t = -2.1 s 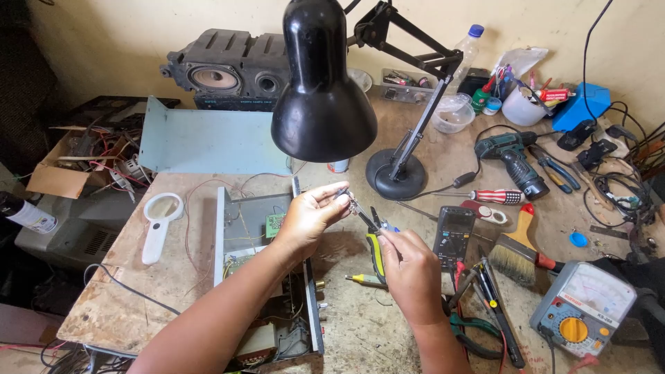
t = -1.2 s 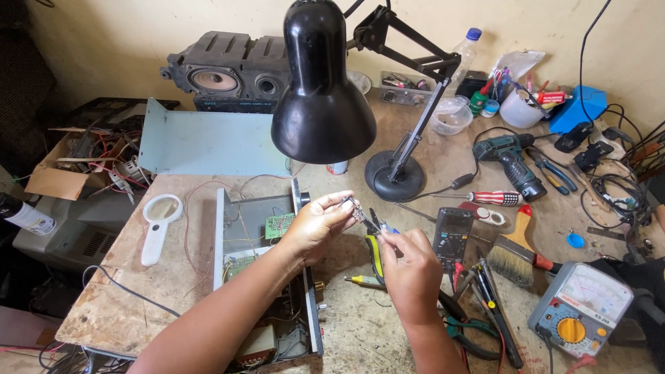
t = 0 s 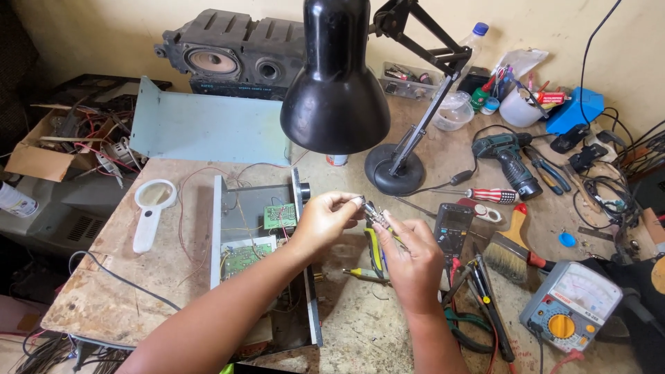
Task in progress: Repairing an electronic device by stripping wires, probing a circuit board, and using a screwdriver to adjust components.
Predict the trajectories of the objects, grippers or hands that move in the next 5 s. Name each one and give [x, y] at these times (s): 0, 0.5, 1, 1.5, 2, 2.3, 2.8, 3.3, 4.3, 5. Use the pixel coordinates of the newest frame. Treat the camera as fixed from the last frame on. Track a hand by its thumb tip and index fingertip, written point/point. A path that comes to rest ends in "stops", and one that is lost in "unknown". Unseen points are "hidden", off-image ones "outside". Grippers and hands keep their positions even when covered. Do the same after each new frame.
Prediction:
small metal push switch: [376, 216] [381, 216] [358, 221] [335, 232] [337, 229] [333, 231] [340, 240] [397, 249] [367, 215] [353, 213]
red and black screwdriver: [399, 241] hidden hidden hidden hidden hidden hidden hidden [389, 228] [396, 235]
small black button cap: [363, 203] [372, 205] [346, 211] [320, 230] [325, 219] [322, 220] hidden hidden hidden hidden
left hand: [360, 201]/[364, 200] [372, 212]/[371, 200] [306, 200]/[311, 190] [293, 253]/[294, 231] [292, 247]/[296, 225] [293, 248]/[297, 226] [328, 241]/[339, 226] [328, 223]/[332, 212] [359, 216]/[341, 206] [349, 223]/[346, 223]
right hand: [377, 232]/[389, 211] [377, 225]/[386, 215] [355, 229]/[362, 216] [335, 239]/[330, 227] [335, 238]/[339, 226] [331, 240]/[337, 229] [344, 256]/[347, 238] [400, 264]/[401, 249] [371, 228]/[371, 214] [383, 231]/[380, 223]

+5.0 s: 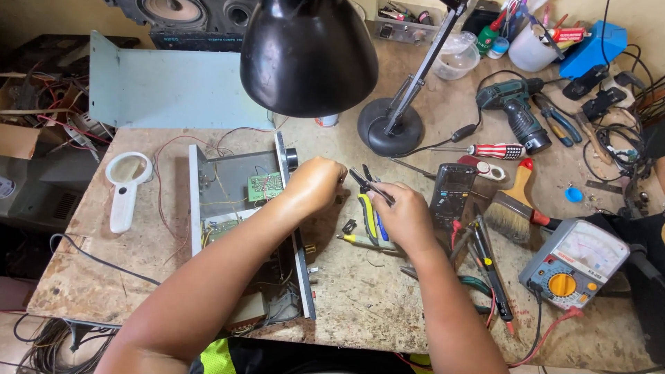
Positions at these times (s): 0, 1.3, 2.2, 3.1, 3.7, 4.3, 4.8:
small metal push switch: [342, 178] [329, 179] stops
red and black screwdriver: [389, 199] [408, 228] stops
left hand: [338, 189]/[335, 189] [328, 176]/[332, 173] [306, 166]/[318, 161] [280, 205]/[289, 196] [262, 215]/[267, 213] [247, 217]/[249, 219] [252, 220]/[251, 219]
right hand: [375, 196]/[372, 187] [337, 205]/[337, 199] [335, 203]/[337, 199] [306, 206]/[323, 190] [292, 215]/[300, 197] [278, 219]/[275, 211] [285, 219]/[281, 212]

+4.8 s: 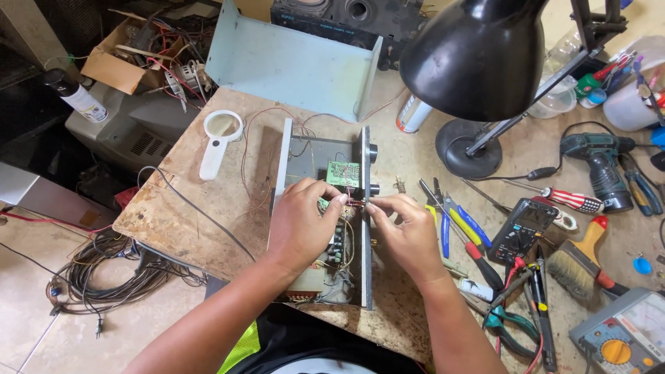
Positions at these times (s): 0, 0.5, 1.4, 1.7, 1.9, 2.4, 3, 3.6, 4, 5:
left hand: [341, 201]/[338, 200] [352, 216]/[346, 221] [357, 211]/[352, 218] [359, 211]/[354, 218] [359, 210]/[354, 219] [362, 217]/[359, 220] [365, 219]/[359, 217] [364, 209]/[364, 197] [367, 214]/[369, 190] [143, 283]/[137, 279]
right hand: [369, 208]/[366, 200] [370, 210]/[367, 207] [375, 210]/[372, 210] [374, 210]/[372, 211] [373, 210]/[370, 211] [374, 210]/[371, 211] [378, 207]/[373, 210] [378, 203]/[372, 204] [379, 201]/[375, 197] [503, 303]/[504, 297]

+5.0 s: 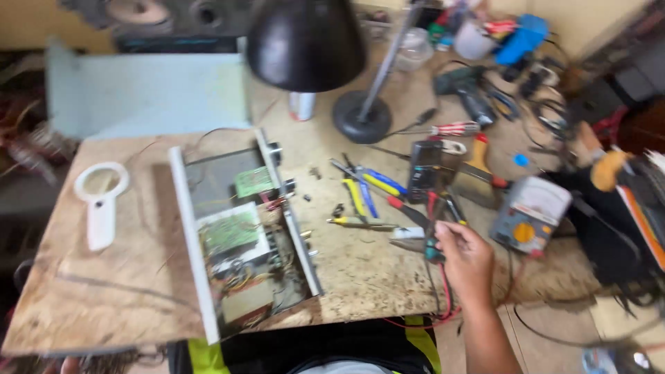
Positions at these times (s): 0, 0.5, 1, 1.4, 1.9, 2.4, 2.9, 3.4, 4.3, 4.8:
red and black screwdriver: [396, 203] [396, 203] [407, 196] [405, 193] [415, 261] [309, 252] [326, 249] [338, 266] [425, 236] [392, 227]
red wired switch: [274, 204] [274, 204] [274, 204] [274, 204] [274, 204] [274, 204] [274, 204] [274, 187] [281, 188] [285, 188]
right hand: [440, 229]/[440, 223] [485, 225]/[491, 217] [408, 217]/[417, 202] [419, 210]/[427, 199] [449, 289]/[462, 264] [323, 278]/[326, 252] [347, 276]/[354, 250] [356, 298]/[366, 275] [438, 266]/[461, 257] [427, 241]/[436, 234]

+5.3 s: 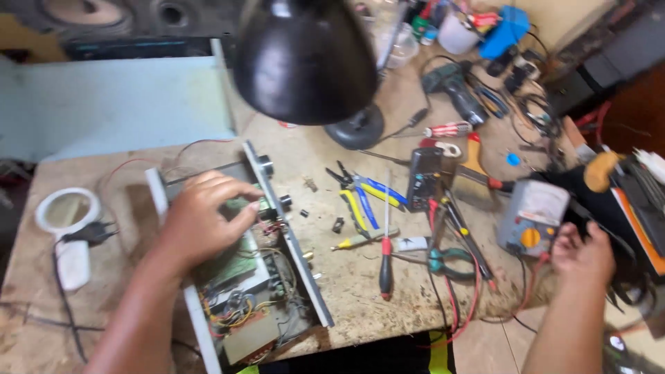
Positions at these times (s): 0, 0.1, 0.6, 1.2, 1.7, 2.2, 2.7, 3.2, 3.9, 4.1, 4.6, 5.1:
red wired switch: [274, 226] [274, 226] [258, 218] [252, 214] [246, 211] [244, 210] [244, 210] [243, 209] [235, 188] [248, 185] [250, 191] [262, 188]
soldering iron: hidden hidden hidden [308, 293] [275, 280] [268, 271] [267, 268] [267, 267] [369, 247] [500, 235] [650, 246] [623, 230]
left hand: [254, 208]/[260, 198] [253, 213]/[263, 204] [248, 222]/[278, 207] [270, 218]/[296, 201] [267, 212]/[275, 199] [265, 211]/[270, 198] [265, 211]/[270, 198] [265, 210]/[269, 197] [252, 193]/[261, 171] [252, 189]/[258, 178] [229, 189]/[232, 180] [248, 192]/[249, 178]
right hand: [592, 223]/[589, 223] [603, 224]/[598, 225] [608, 266]/[603, 251] [357, 323]/[368, 302] [324, 302]/[337, 292] [314, 297]/[326, 284] [312, 295]/[322, 282] [311, 295]/[321, 283] [407, 277]/[421, 266] [531, 266]/[539, 263] outside/[659, 264] [581, 206]/[575, 205]

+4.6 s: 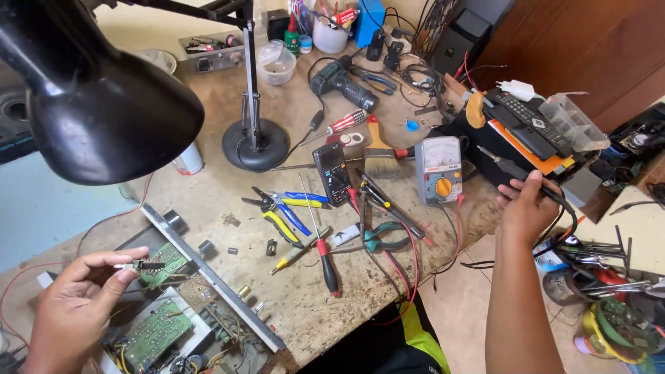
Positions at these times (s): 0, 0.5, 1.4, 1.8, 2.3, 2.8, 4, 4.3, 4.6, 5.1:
red wired switch: [143, 266] [156, 258] [153, 235] [153, 243] [169, 252] [160, 244] [155, 250] stops
small metal mounting bracket: [271, 247] [271, 247] [271, 247] [241, 243] [185, 235] [174, 236] [163, 227] stops
soldering iron: [509, 167] [485, 163] [438, 155] [438, 155] hidden hidden hidden hidden hidden hidden
left hand: [132, 271]/[133, 261] [155, 265]/[151, 251] [161, 235]/[148, 230] [163, 244]/[147, 236] [182, 260]/[163, 239] [167, 248]/[154, 231] [144, 234]/[145, 219] stops
right hand: [539, 173]/[531, 176] [471, 152]/[467, 153] [290, 246]/[282, 237] [264, 251]/[260, 247] [186, 246]/[164, 225] [181, 240]/[171, 229] [161, 241]/[155, 237] [158, 240]/[150, 235] [155, 241]/[149, 236] [153, 241]/[147, 236]

